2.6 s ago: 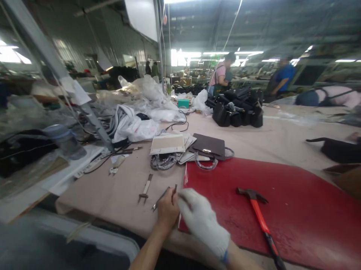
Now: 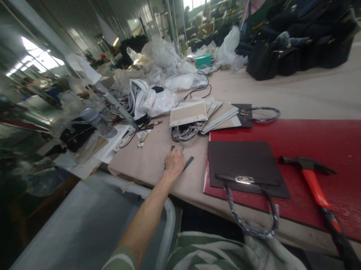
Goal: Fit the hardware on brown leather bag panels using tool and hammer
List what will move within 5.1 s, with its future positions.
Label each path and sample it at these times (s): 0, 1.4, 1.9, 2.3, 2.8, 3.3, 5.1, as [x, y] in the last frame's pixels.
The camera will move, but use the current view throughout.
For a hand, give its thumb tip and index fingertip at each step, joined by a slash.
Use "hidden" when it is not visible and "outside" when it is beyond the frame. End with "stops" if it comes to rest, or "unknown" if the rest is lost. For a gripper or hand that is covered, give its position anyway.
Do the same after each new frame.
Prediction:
brown leather bag panel with handle: [246, 168] [255, 192] [260, 202] [257, 195] [247, 191] [244, 191] [236, 192]
two-pronged metal punch: [171, 152] [205, 171] [203, 176] [204, 181] [201, 182] [200, 182] [199, 179]
left hand: [180, 154]/[180, 153] [219, 183]/[215, 176] [215, 184]/[212, 180] [218, 192]/[214, 186] [216, 193]/[214, 189] [215, 192]/[212, 188] [211, 188]/[208, 185]
right hand: [262, 231]/[249, 230] [238, 238]/[224, 229] [228, 210]/[227, 212] [230, 214]/[227, 203] [230, 217]/[227, 208] [227, 214]/[224, 209] [220, 209]/[218, 204]

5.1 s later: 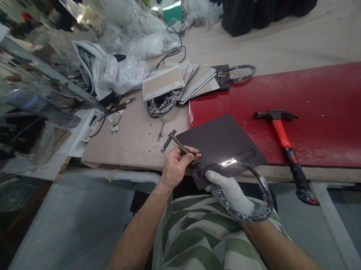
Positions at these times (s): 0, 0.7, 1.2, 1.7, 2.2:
brown leather bag panel with handle: [219, 149] [219, 150] [220, 150] [230, 136] [231, 133]
two-pronged metal punch: [183, 148] [185, 151] [186, 149] [190, 136] [193, 136]
left hand: [196, 153]/[193, 151] [196, 158]/[196, 156] [200, 156]/[197, 154] [204, 143]/[202, 142] [204, 144]/[204, 141]
right hand: [206, 170]/[204, 167] [210, 175]/[208, 177] [208, 169]/[205, 168] [210, 165]/[209, 164] [210, 161]/[209, 161]

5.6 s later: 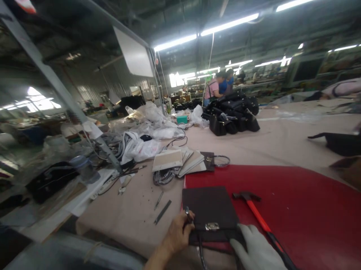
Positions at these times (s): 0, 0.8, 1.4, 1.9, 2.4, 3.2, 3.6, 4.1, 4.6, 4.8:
brown leather bag panel with handle: [210, 214] [210, 212] [210, 214] [210, 213] [208, 218] [206, 223] [203, 222] [202, 223] [201, 225] [199, 225]
two-pronged metal punch: [188, 216] [186, 218] [185, 219] [185, 219] [183, 204] [206, 219] [205, 221] [206, 218] stops
left hand: [190, 229]/[194, 222] [189, 227]/[191, 223] [188, 226]/[191, 224] [188, 225]/[191, 223] [194, 210]/[193, 208] [216, 228]/[217, 228] [216, 231]/[216, 229] [215, 230]/[218, 227] stops
right hand: [238, 239]/[235, 230] [233, 231]/[240, 233] [229, 233]/[230, 224] [223, 229]/[225, 230] [223, 244]/[223, 245] [224, 254]/[219, 251] [221, 250]/[217, 248] [218, 249]/[215, 248] [219, 254]/[218, 258] [219, 253]/[217, 254]

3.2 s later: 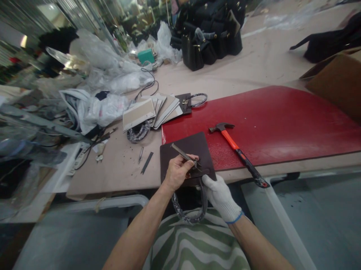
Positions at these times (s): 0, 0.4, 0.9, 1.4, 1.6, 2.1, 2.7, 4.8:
red and black claw hammer: [237, 149] [237, 149] [237, 149] [237, 149] [237, 149] [237, 149] [237, 149] [243, 176]
two-pronged metal punch: [185, 155] [183, 157] [185, 155] [186, 153] [185, 153] [192, 149] [199, 156] [201, 158]
left hand: [194, 160]/[195, 159] [194, 162]/[194, 160] [193, 161]/[196, 158] [194, 160]/[197, 158] [194, 161]/[197, 159] [197, 157]/[201, 154] [200, 162]/[204, 158] [202, 163]/[204, 163]
right hand: [202, 174]/[199, 172] [199, 173]/[197, 172] [196, 173]/[195, 172] [197, 176]/[198, 177] [197, 175]/[197, 175] [197, 167]/[197, 170] [215, 176]/[215, 182] [262, 194]/[265, 189]

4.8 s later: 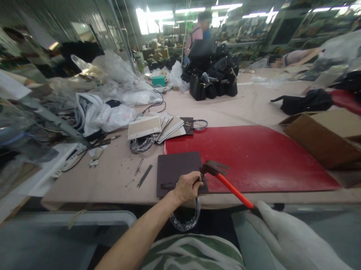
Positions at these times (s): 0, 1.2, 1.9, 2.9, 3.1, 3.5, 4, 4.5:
red and black claw hammer: [240, 197] [225, 168] stops
two-pronged metal punch: [201, 176] [135, 157] [124, 173] stops
flat dark metal chisel: [145, 175] [145, 175] [145, 175] [145, 175] [145, 175] [146, 171] [146, 170] [144, 166]
left hand: [200, 182]/[202, 182] [142, 161]/[140, 168] [168, 191]/[170, 191] [161, 197]/[169, 199] [162, 197]/[173, 193] [141, 181]/[145, 177] [145, 179]/[142, 178] [151, 169]/[147, 173]
right hand: [255, 214]/[257, 212] [196, 195]/[198, 208] [202, 183]/[196, 179] [205, 186]/[203, 190] [206, 187]/[195, 179] unknown

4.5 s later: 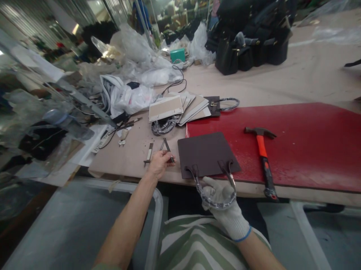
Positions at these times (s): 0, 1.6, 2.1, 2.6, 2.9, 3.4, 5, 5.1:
brown leather bag panel with handle: [208, 155] hidden [215, 164] [213, 162] [212, 161] hidden [206, 158] [206, 158]
red and black claw hammer: [263, 157] [263, 157] [263, 157] [263, 157] [263, 157] [263, 157] [277, 157] hidden
flat dark metal chisel: [168, 149] [195, 161] [195, 163] [198, 167] [199, 162] [201, 164] [205, 163] [205, 164]
left hand: [175, 152]/[171, 155] [205, 167]/[200, 165] [205, 171]/[201, 167] [203, 173]/[206, 172] [203, 168]/[206, 167] stops

